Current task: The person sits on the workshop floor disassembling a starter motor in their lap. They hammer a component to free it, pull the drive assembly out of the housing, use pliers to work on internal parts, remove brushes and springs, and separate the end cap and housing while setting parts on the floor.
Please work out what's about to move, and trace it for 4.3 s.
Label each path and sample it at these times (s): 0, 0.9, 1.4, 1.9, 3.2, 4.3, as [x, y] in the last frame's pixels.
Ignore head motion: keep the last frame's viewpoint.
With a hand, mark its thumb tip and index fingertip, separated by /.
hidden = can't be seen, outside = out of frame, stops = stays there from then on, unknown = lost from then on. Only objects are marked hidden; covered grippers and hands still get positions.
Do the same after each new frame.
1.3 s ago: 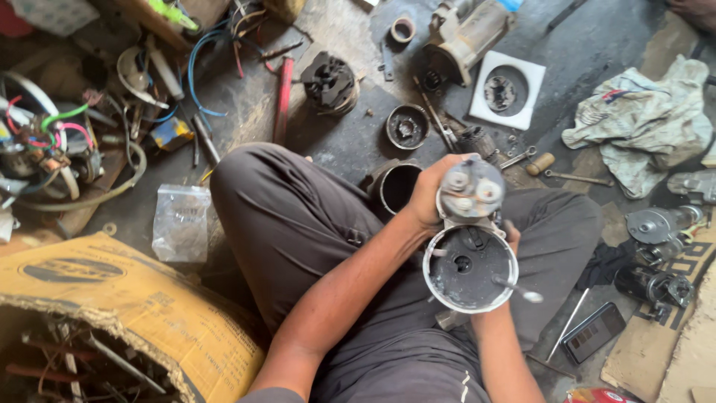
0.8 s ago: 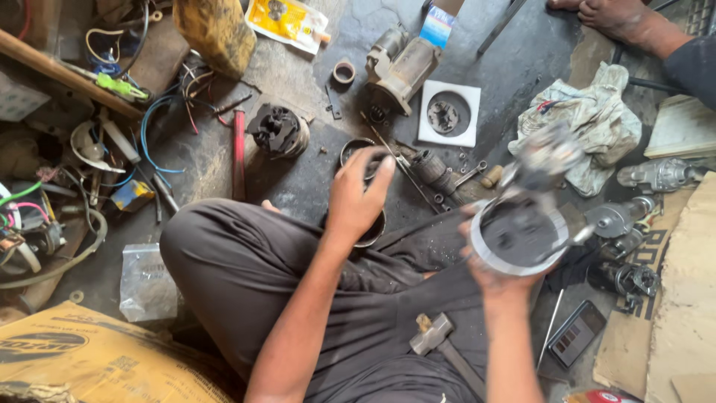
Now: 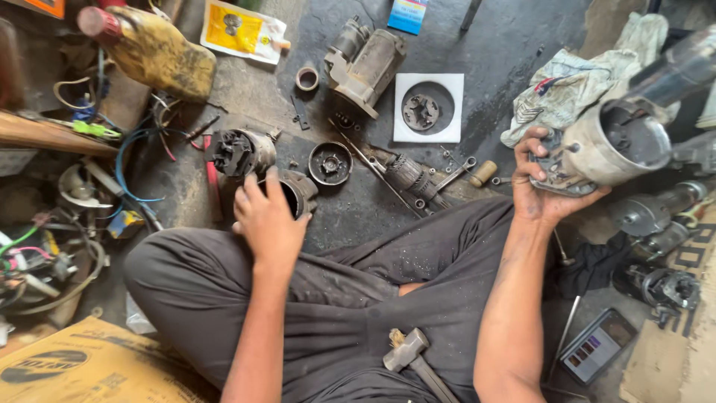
starter drive housing with solenoid: [610, 140] [602, 127] [567, 123] [514, 136] [563, 160] [608, 145]
motor armature with shaft: [406, 174] [326, 112] [275, 86] [271, 97] stops
assembled grey starter motor: [365, 67] [365, 67] [365, 67] [365, 67] outside hidden
left hand: [310, 213]/[282, 168] [331, 137]/[307, 114] [290, 104]/[255, 86] [357, 185]/[347, 167] outside [393, 203]/[416, 175]
right hand: [613, 187]/[562, 133] [611, 176]/[553, 126] [601, 168]/[542, 121] [576, 166]/[538, 130] [578, 177]/[534, 148] [612, 192]/[570, 132]

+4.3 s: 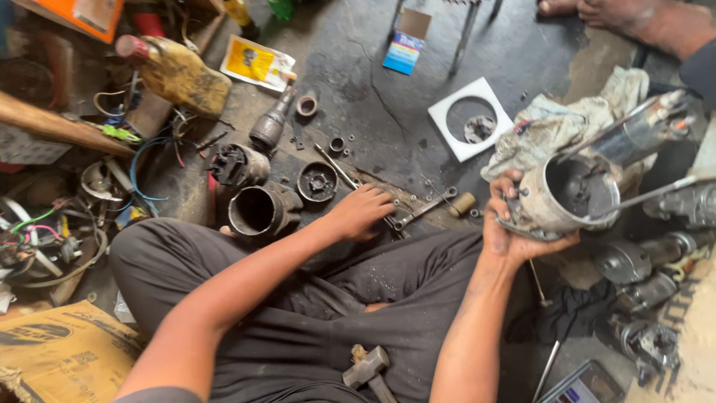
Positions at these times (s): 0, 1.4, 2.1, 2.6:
starter drive housing with solenoid: [576, 188] [570, 283] [565, 279] [574, 277]
left hand: [377, 228]/[399, 204] [380, 177]/[379, 178] [402, 200]/[385, 193] [396, 201]/[378, 193]
right hand: [580, 234]/[541, 173] [559, 295]/[533, 258] [570, 292]/[543, 251] [576, 299]/[544, 247]

